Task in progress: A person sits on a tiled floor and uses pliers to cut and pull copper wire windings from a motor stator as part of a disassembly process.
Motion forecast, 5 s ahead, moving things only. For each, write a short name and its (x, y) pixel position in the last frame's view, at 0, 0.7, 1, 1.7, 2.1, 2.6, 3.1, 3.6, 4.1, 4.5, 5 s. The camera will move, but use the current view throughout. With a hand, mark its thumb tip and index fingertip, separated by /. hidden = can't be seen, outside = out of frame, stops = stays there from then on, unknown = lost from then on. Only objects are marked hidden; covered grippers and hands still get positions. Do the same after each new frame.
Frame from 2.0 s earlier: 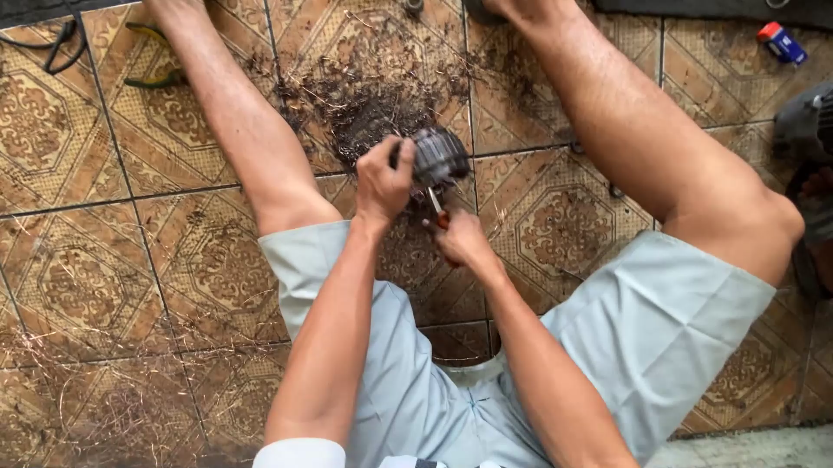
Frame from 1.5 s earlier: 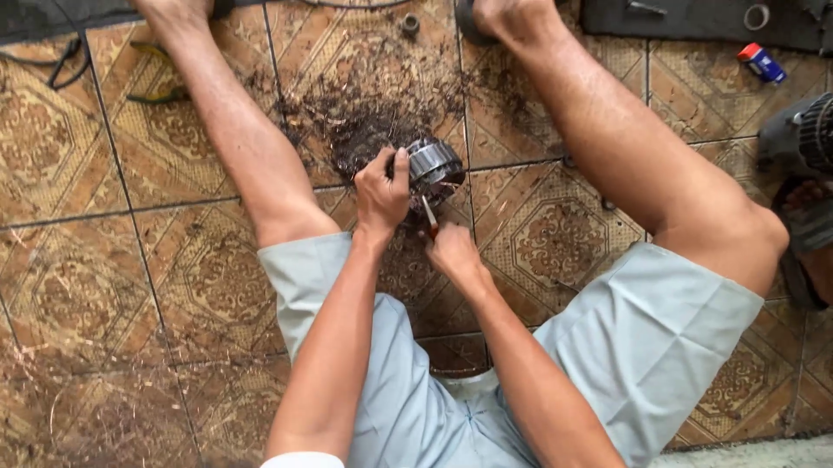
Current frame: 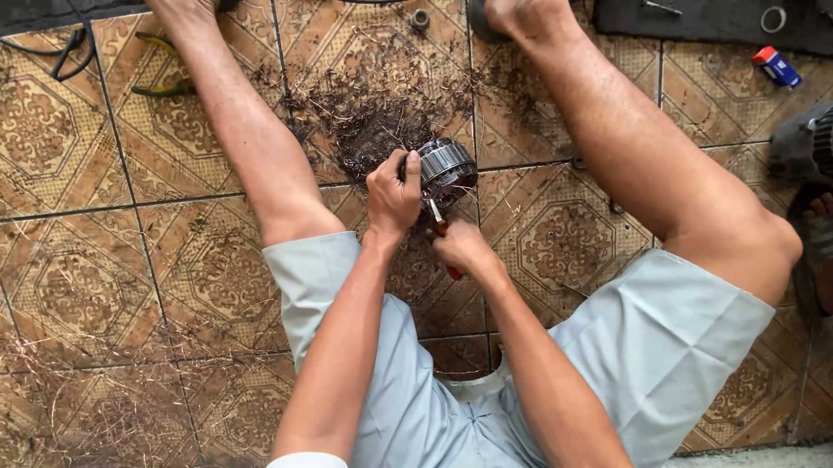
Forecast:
orange-handled needle-nose pliers: (441, 230) (442, 224) (448, 234) (436, 232) (444, 231) (433, 247) (471, 236) (459, 223) (460, 215) (451, 213) (452, 213)
left hand: (416, 154)/(419, 166) (418, 158)/(421, 170) (418, 161)/(420, 168) (407, 157)/(415, 169) (406, 159)/(412, 167) (424, 149)/(425, 159) (417, 150)/(417, 146) (423, 150)/(423, 148) stops
right hand: (431, 253)/(438, 254) (448, 238)/(450, 239) (431, 229)/(435, 239) (439, 245)/(447, 265) (431, 216)/(428, 226) (434, 264)/(441, 259) (458, 242)/(465, 246) (456, 236)/(454, 223) (458, 222)/(467, 229) (436, 217)/(455, 229) (440, 224)/(443, 224)

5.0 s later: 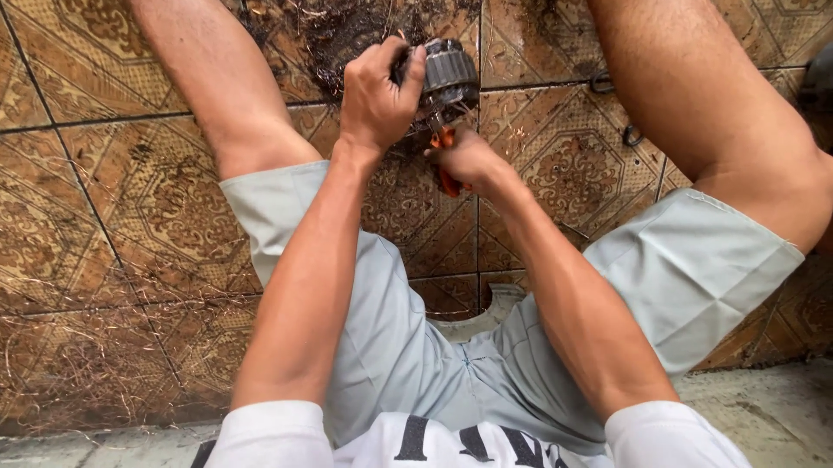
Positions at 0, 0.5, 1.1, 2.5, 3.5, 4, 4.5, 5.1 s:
orange-handled needle-nose pliers: (444, 142) (445, 131) (440, 133) (448, 141) (427, 184) (471, 218) (444, 171) (431, 149)
left hand: (422, 53)/(413, 61) (421, 42)/(419, 53) (427, 40)/(431, 30) (427, 47)/(422, 58) (414, 39)/(410, 54) (413, 37)/(413, 59) (409, 52)/(412, 62) (394, 50)/(403, 57)
right hand: (429, 155)/(433, 155) (431, 148)/(431, 149) (444, 153)/(460, 137) (453, 150)/(438, 148) (437, 201)/(434, 201) (465, 236)/(479, 230) (433, 172)/(444, 189) (430, 148)/(422, 160)

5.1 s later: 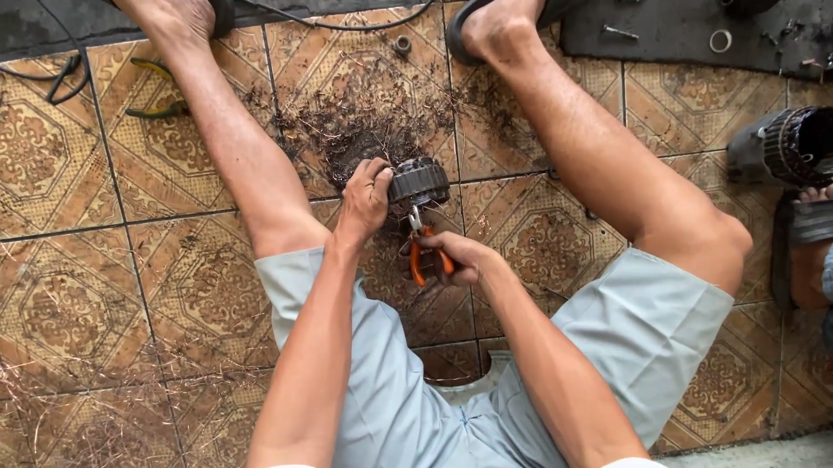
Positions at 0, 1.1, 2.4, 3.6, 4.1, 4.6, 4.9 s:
ribbed metal motor stator: (415, 185) (417, 179) (432, 177) (427, 182) stops
orange-handled needle-nose pliers: (422, 239) (436, 233) (441, 235) (431, 235) (453, 242) (436, 249) (432, 248)
left hand: (387, 171)/(394, 174) (390, 158)/(396, 165) (425, 162)/(406, 159) (419, 167)/(405, 176) (431, 177)/(414, 176) stops
right hand: (421, 239)/(415, 249) (433, 249)/(430, 258) (440, 259)/(439, 252) (430, 264)/(441, 244) (443, 249)/(451, 256) (433, 249)/(430, 250) (431, 246)/(426, 252)

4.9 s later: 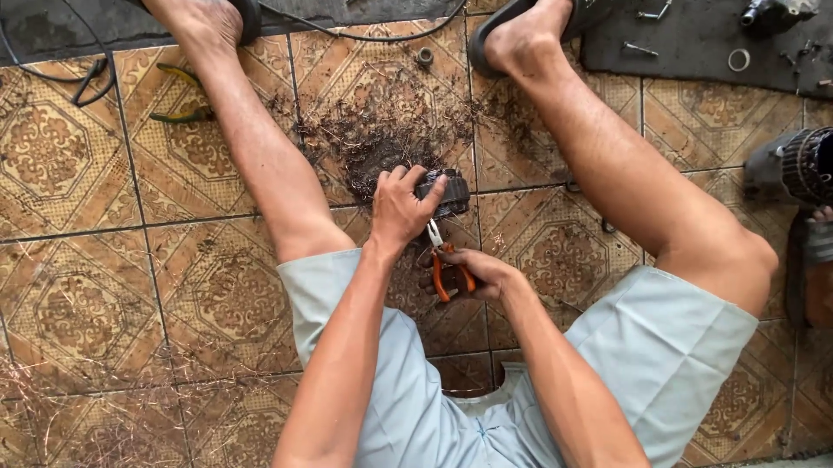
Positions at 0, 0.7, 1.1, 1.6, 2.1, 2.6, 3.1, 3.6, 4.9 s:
right hand: (442, 253)/(436, 259) (444, 263)/(452, 274) (450, 270)/(455, 274) (442, 259)/(441, 265) (462, 262)/(463, 254) (449, 246)/(443, 249) (459, 261)/(456, 271) (464, 260)/(462, 267) (457, 253)/(446, 228)

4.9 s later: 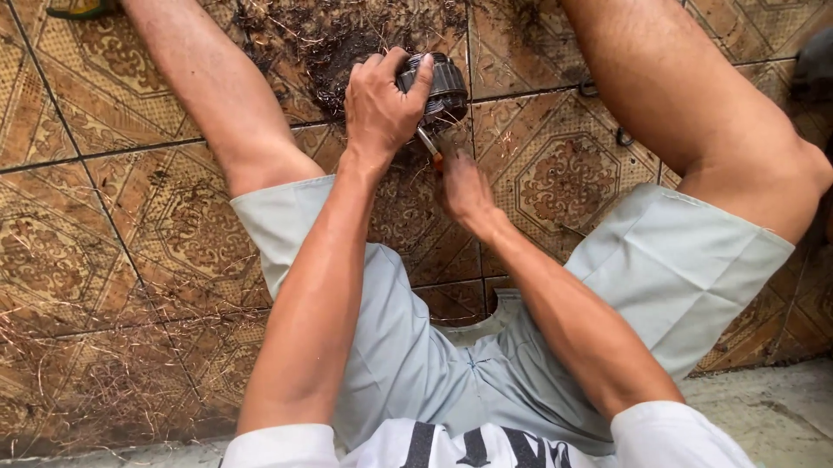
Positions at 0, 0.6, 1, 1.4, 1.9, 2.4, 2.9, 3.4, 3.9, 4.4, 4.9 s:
orange-handled needle-nose pliers: (439, 160) (448, 145) (445, 147) (432, 143) (435, 146) (430, 145) (436, 144) (441, 142) (430, 142) (433, 153) (433, 145)
right hand: (451, 167)/(438, 138) (436, 151)/(445, 158) (440, 164)/(450, 168) (441, 139)/(446, 143) (428, 140)/(428, 149) (423, 141)/(426, 162) (422, 152)/(428, 165) (430, 136)/(426, 139) (419, 148)/(432, 148) (427, 132)/(427, 142) (418, 153)/(424, 157)

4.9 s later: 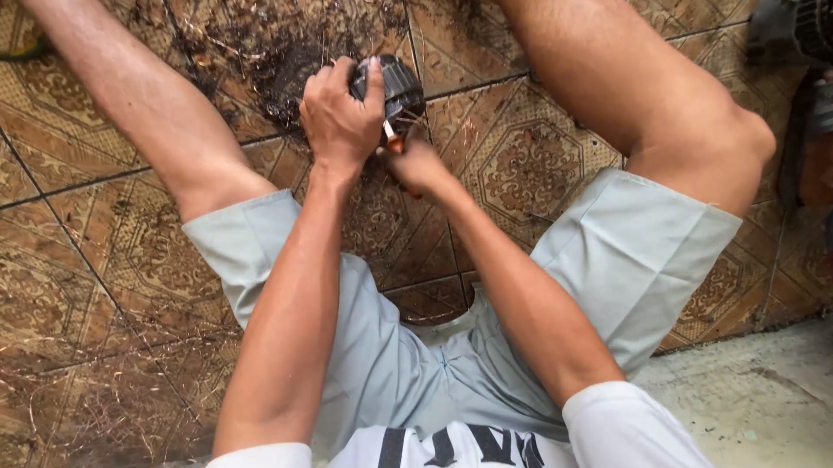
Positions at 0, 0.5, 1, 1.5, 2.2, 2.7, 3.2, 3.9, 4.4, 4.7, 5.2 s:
ribbed metal motor stator: (392, 88) (382, 86) (372, 90) (384, 94) (375, 93) (371, 90) (378, 95) (382, 92) (400, 97) (381, 94) (393, 99)
orange-handled needle-nose pliers: (396, 146) (433, 164) (431, 171) (411, 170) (423, 180) (427, 177) (428, 166) (421, 166) (414, 172) (417, 168) (405, 175)
left hand: (374, 63)/(362, 83) (366, 61)/(354, 73) (342, 68)/(348, 83) (356, 82)/(362, 84) (341, 76)/(348, 81) (346, 74)/(342, 61) (364, 80)/(358, 66) (364, 77)/(363, 72) (391, 66)/(385, 50) (360, 74)/(356, 78) (379, 62)/(379, 60)
right hand: (381, 155)/(388, 158) (434, 184)/(446, 177) (426, 191)/(426, 191) (409, 180)/(407, 181) (417, 194)/(420, 196) (419, 187)/(423, 190) (425, 181)/(435, 178) (422, 176)/(425, 187) (414, 166)/(410, 178) (415, 181)/(421, 187) (405, 173)/(403, 180)

